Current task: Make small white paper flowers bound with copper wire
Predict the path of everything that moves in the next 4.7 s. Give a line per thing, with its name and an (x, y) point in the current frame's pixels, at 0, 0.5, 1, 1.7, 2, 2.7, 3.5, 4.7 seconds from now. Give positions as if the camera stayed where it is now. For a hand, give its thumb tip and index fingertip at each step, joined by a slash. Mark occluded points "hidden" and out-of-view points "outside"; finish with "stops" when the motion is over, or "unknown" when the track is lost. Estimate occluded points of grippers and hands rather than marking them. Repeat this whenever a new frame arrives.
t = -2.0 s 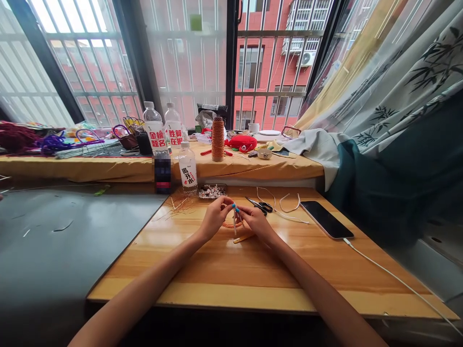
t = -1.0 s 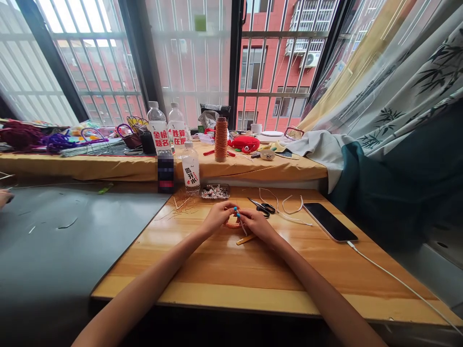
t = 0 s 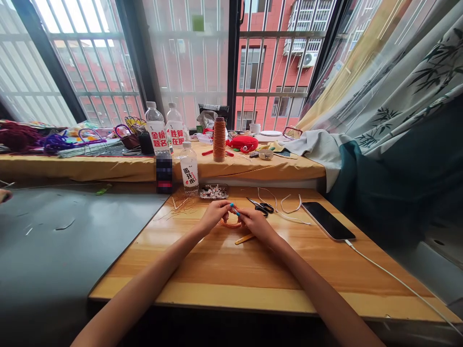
white paper flower stem bundle: (236, 211) (237, 212) (236, 211) (237, 212) (238, 212) (235, 212) (237, 222) (242, 219)
left hand: (234, 205)/(236, 207) (233, 211)/(235, 214) (230, 209)/(234, 217) (234, 209)/(237, 218) (234, 207)/(234, 216) (234, 203)/(231, 216) (235, 204)/(231, 218) (226, 202)/(227, 203)

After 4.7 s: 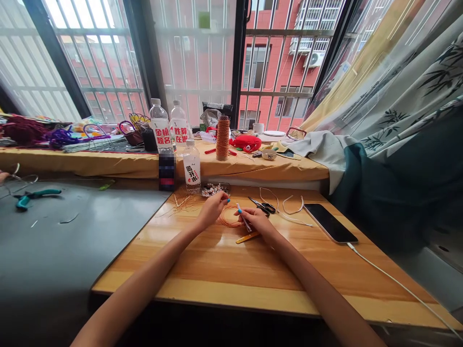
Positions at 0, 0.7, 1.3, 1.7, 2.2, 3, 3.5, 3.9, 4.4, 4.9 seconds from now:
white paper flower stem bundle: (244, 219) (240, 210) (242, 208) (241, 208) (242, 209) (241, 211) (239, 211) (238, 214) (241, 209) (238, 214)
left hand: (228, 201)/(229, 202) (240, 208)/(239, 207) (240, 209)/(240, 208) (240, 210)/(240, 211) (239, 213)/(239, 214) (240, 216)/(242, 217) (236, 211)/(236, 213) (233, 215)/(233, 216) (239, 214)/(243, 216) (236, 221)/(234, 219)
right hand: (238, 211)/(236, 216) (239, 209)/(236, 215) (244, 203)/(243, 209) (243, 205)/(245, 211) (243, 206)/(243, 211) (243, 209)/(242, 217) (241, 209)/(243, 217) (241, 215)/(241, 222) (245, 205)/(246, 214) (241, 216)/(242, 223)

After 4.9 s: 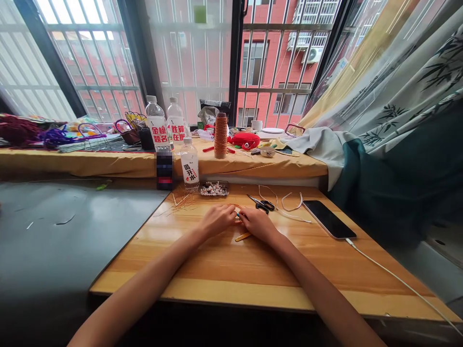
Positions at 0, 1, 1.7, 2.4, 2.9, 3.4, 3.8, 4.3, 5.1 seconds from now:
white paper flower stem bundle: (237, 212) (239, 206) (237, 213) (240, 207) (238, 209) (246, 203) (235, 205) (245, 214) (236, 206)
left hand: (235, 219)/(233, 217) (236, 211)/(238, 212) (232, 218)/(232, 218) (241, 212)/(239, 217) (234, 214)/(240, 211) (240, 208)/(242, 208) (231, 206)/(234, 208) (241, 218)/(245, 219) (234, 207)/(236, 208)
right hand: (241, 214)/(241, 221) (242, 204)/(242, 210) (240, 215)/(241, 221) (243, 206)/(239, 211) (240, 208)/(241, 215) (247, 206)/(245, 208) (241, 209)/(236, 209) (243, 207)/(243, 212) (240, 210)/(237, 210)

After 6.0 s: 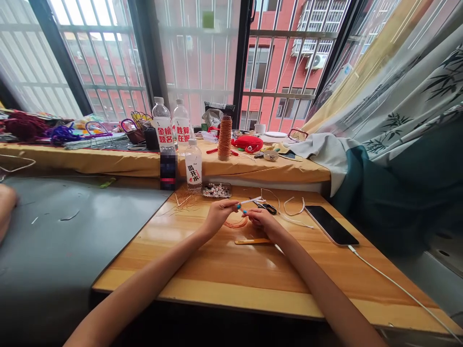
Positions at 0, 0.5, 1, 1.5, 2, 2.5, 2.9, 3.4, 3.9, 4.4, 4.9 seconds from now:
white paper flower stem bundle: (247, 201) (241, 198) (245, 199) (245, 204) (249, 214) (251, 205) (239, 210) (248, 216) (249, 206) (240, 212) (241, 212)
right hand: (245, 212)/(243, 217) (249, 206)/(250, 208) (249, 207)/(244, 201) (244, 219)/(238, 221) (249, 208)/(245, 212) (248, 213)/(244, 217) (246, 214)/(241, 213) (247, 213)/(246, 219) (244, 216)/(240, 220) (247, 215)/(243, 216) (245, 215)/(243, 217)

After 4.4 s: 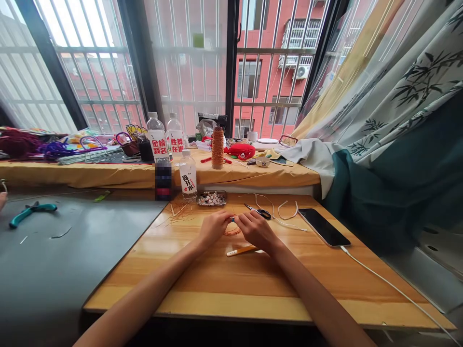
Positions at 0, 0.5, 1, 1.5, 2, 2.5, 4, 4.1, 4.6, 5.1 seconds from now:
white paper flower stem bundle: (234, 219) (235, 219) (237, 220) (246, 228) (241, 211) (238, 214) (239, 221) stops
left hand: (232, 218)/(235, 217) (231, 221)/(233, 221) (231, 222)/(234, 221) (237, 222)/(240, 222) (235, 214)/(235, 216) (235, 214)/(236, 217) (237, 223)/(237, 225) (237, 223)/(236, 225) (235, 224)/(234, 228) (233, 223)/(236, 221)

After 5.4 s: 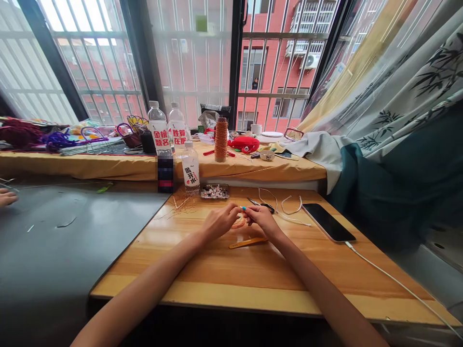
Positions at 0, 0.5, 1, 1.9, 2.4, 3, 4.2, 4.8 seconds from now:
left hand: (238, 217)/(241, 212) (238, 215)/(239, 214) (239, 212)/(240, 215) (234, 206)/(236, 212) (235, 208)/(236, 207) (237, 209)/(237, 212) stops

